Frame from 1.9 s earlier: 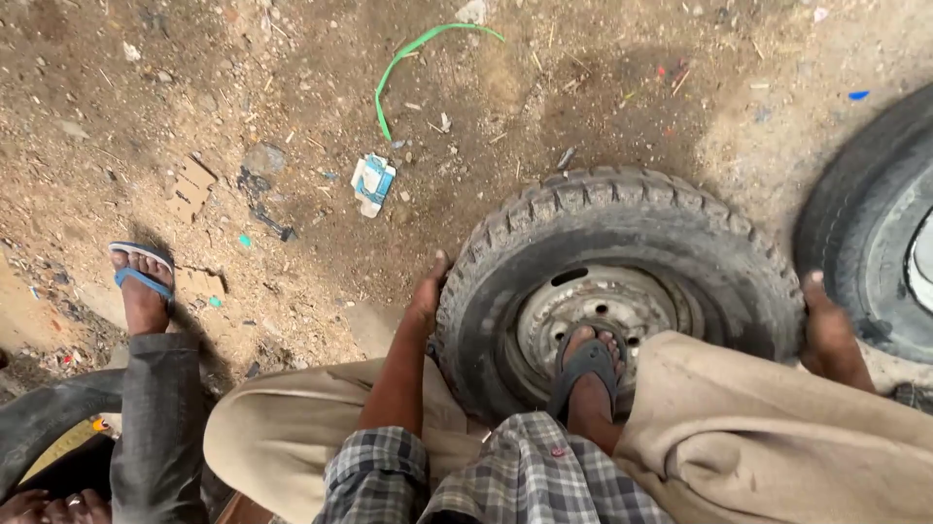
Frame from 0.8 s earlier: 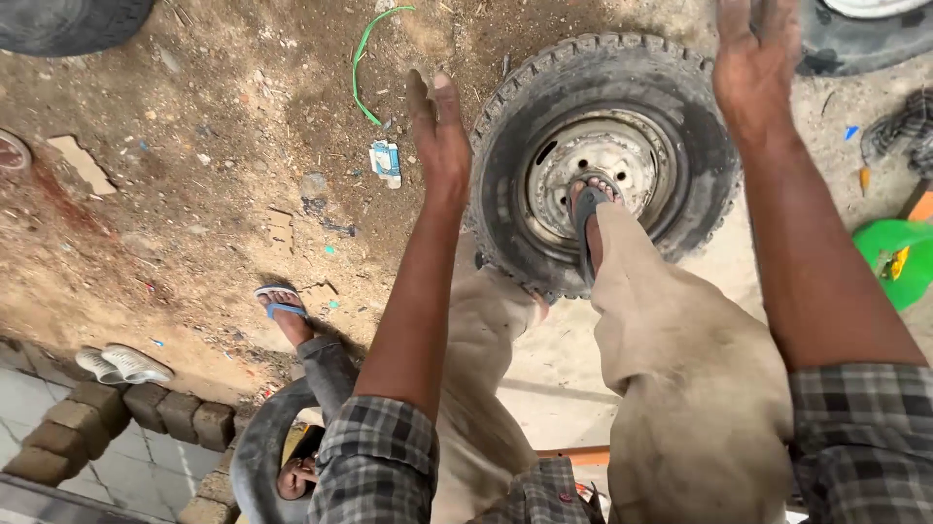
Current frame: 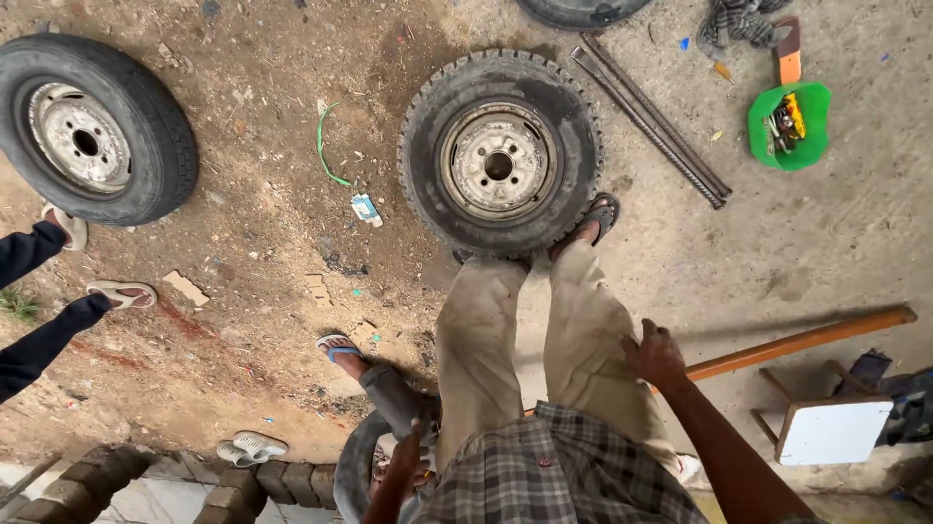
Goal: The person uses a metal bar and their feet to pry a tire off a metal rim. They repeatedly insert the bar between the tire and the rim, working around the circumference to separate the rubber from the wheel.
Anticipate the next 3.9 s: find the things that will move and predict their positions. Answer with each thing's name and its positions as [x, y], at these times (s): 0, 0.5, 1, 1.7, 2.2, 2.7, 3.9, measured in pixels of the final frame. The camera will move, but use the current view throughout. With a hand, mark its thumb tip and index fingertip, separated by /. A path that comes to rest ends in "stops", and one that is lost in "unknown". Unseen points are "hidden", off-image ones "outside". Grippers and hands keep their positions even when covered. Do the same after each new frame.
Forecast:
ribbed metal pry bar: [647, 128] [647, 128] [647, 128] [652, 214] [668, 300] [545, 308] [567, 271]
left hand: [425, 426]/[434, 446] [516, 307]/[489, 289] [648, 164]/[648, 98] [635, 164]/[640, 101] [602, 152]/[589, 119] [255, 207]/[259, 194] [539, 88]/[553, 51]
right hand: [625, 335]/[648, 320] [692, 299]/[707, 288] [725, 166]/[740, 152] [724, 211]/[720, 209] [721, 302]/[723, 296] [589, 349]/[603, 332] [692, 334]/[687, 317]

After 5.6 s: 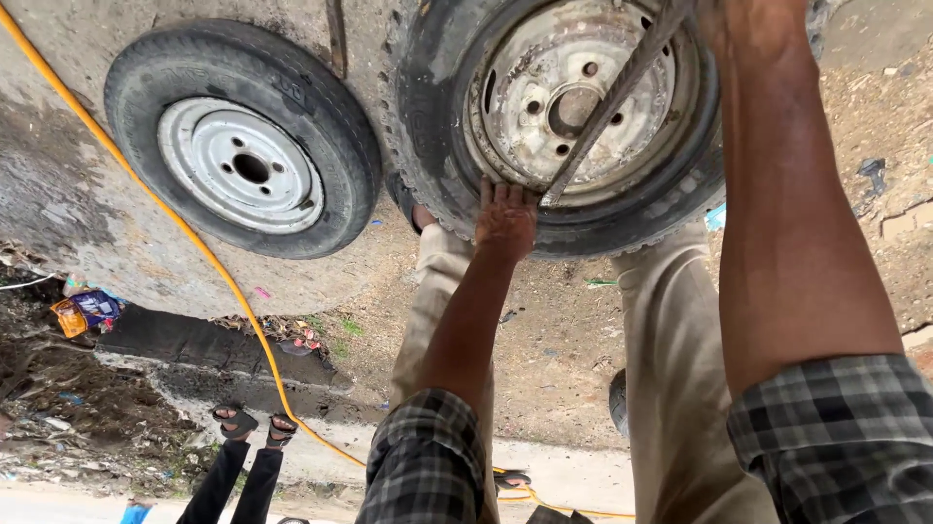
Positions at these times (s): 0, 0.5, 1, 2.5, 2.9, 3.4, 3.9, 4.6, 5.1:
ribbed metal pry bar: hidden [633, 63] [650, 75] [697, 350] [734, 401] [764, 466] [778, 479] [790, 461] [755, 449]
left hand: [528, 217]/[528, 192] [527, 216]/[520, 200] [528, 219]/[526, 187] outside/[452, 512] outside/[424, 513] outside outside outside outside

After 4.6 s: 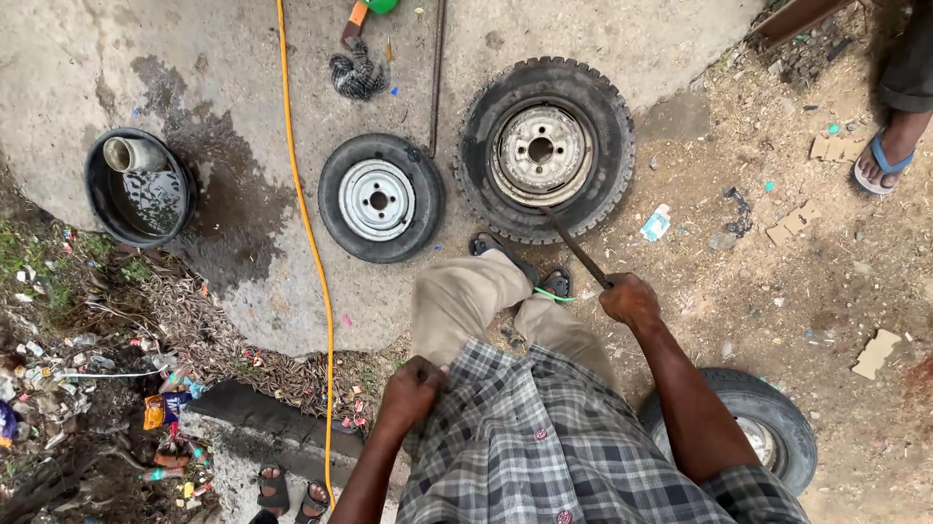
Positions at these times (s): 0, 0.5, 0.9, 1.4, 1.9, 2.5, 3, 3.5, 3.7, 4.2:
ribbed metal pry bar: [580, 255] [587, 283] [600, 302] [652, 222] [617, 130] [608, 99] [612, 103] [611, 103] [611, 103] [610, 116]
left hand: [446, 369]/[435, 380] [435, 316]/[427, 322] [422, 289]/[415, 296] [405, 284]/[401, 288] [398, 204]/[395, 214] [364, 227]/[365, 238] [401, 237]/[401, 247] [414, 227]/[415, 237] [421, 227]/[422, 236] [439, 229]/[440, 238]
right hand: [612, 298]/[606, 290] [618, 334]/[618, 314] [636, 371]/[640, 377] [688, 297]/[695, 280] [650, 183]/[652, 176] [642, 131]/[634, 130] [649, 139]/[643, 134] [643, 143]/[640, 138] [651, 142]/[648, 137] [651, 152]/[646, 150]

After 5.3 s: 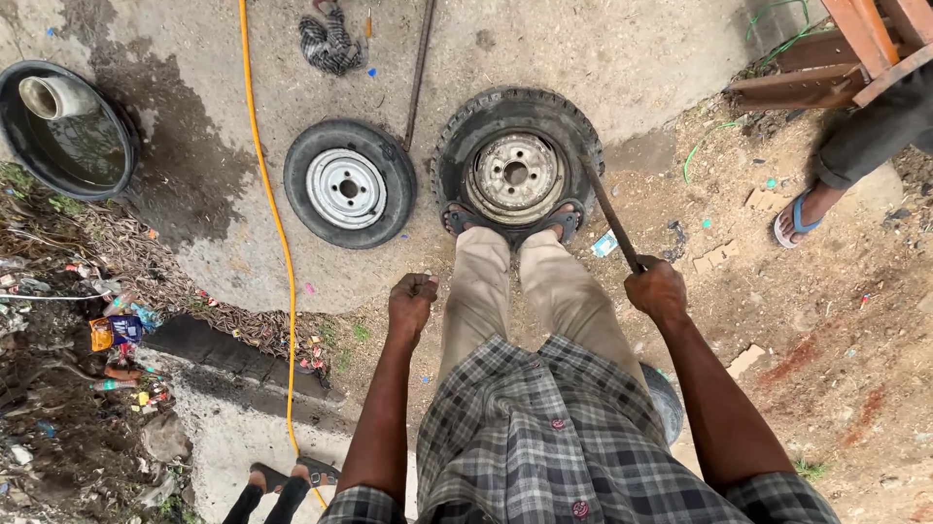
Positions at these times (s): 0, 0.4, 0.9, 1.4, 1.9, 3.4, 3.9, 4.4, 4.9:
ribbed metal pry bar: [614, 221] [616, 228] [634, 255] [592, 260] [587, 233] [457, 197] [360, 204] [345, 165] [400, 125]
left hand: [437, 280]/[435, 282] [438, 278]/[436, 282] [460, 247]/[454, 254] [527, 224]/[530, 196] [534, 212]/[532, 213] [464, 243]/[448, 245] [303, 193]/[318, 199] [319, 142]/[319, 151] [382, 90]/[374, 93]
right hand: [636, 280]/[637, 263] [644, 292]/[646, 273] [667, 332]/[678, 313] [664, 326]/[655, 314] [666, 262]/[665, 262] [420, 228]/[415, 223] [524, 238]/[530, 223] [670, 285]/[663, 281] [601, 269]/[606, 269]

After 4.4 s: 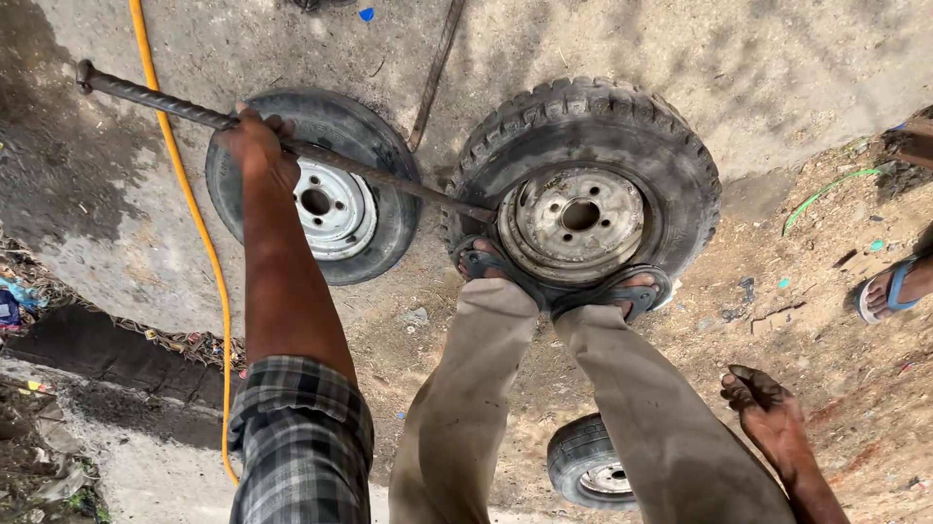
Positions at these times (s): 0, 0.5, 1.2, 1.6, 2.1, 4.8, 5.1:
ribbed metal pry bar: [292, 146] [392, 88] [461, 280] [485, 261] [484, 241] [909, 207] outside
left hand: [240, 104]/[243, 115] [361, 18]/[345, 18] [346, 293]/[354, 291] [383, 261]/[378, 260] [401, 217]/[391, 222] [482, 352]/[457, 341] [473, 366]/[452, 364]
right hand: [754, 389]/[743, 375] [676, 373]/[678, 364] [553, 244]/[555, 246] [566, 232]/[565, 239] [577, 233]/[573, 241] outside outside

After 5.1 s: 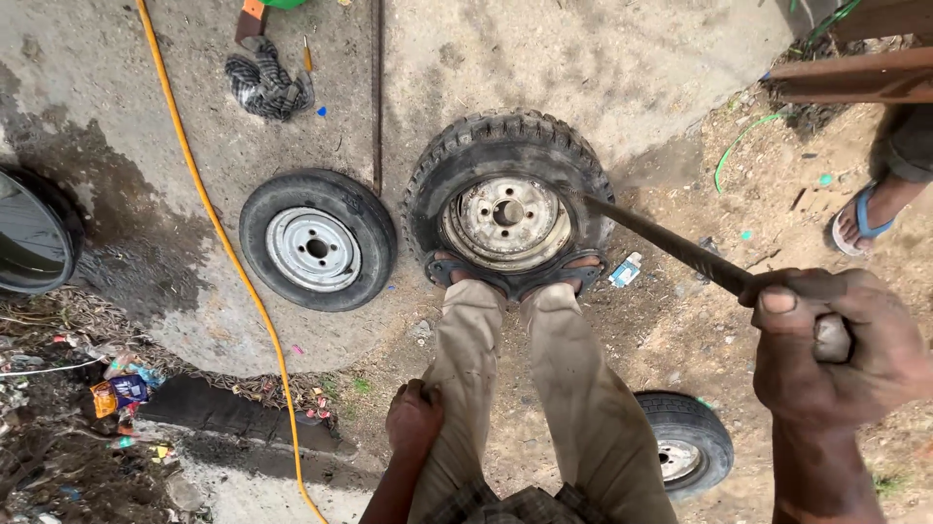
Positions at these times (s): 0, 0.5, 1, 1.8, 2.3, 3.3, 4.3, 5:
ribbed metal pry bar: [700, 259] [583, 350] [592, 349] [583, 349] [559, 339] [535, 378] [462, 305] [458, 306]
left hand: [434, 389]/[422, 392] [428, 413]/[423, 409] [407, 404]/[404, 401] [403, 370]/[402, 364] [386, 395]/[387, 390] [410, 402]/[413, 397] [403, 406]/[406, 400] [383, 361]/[380, 360]
right hand: [779, 287]/[779, 293] [624, 412]/[616, 399] [625, 417]/[613, 409] [611, 409]/[601, 404] [583, 403]/[571, 394] [559, 452]/[549, 453] [483, 294]/[476, 280] [481, 299]/[477, 287]

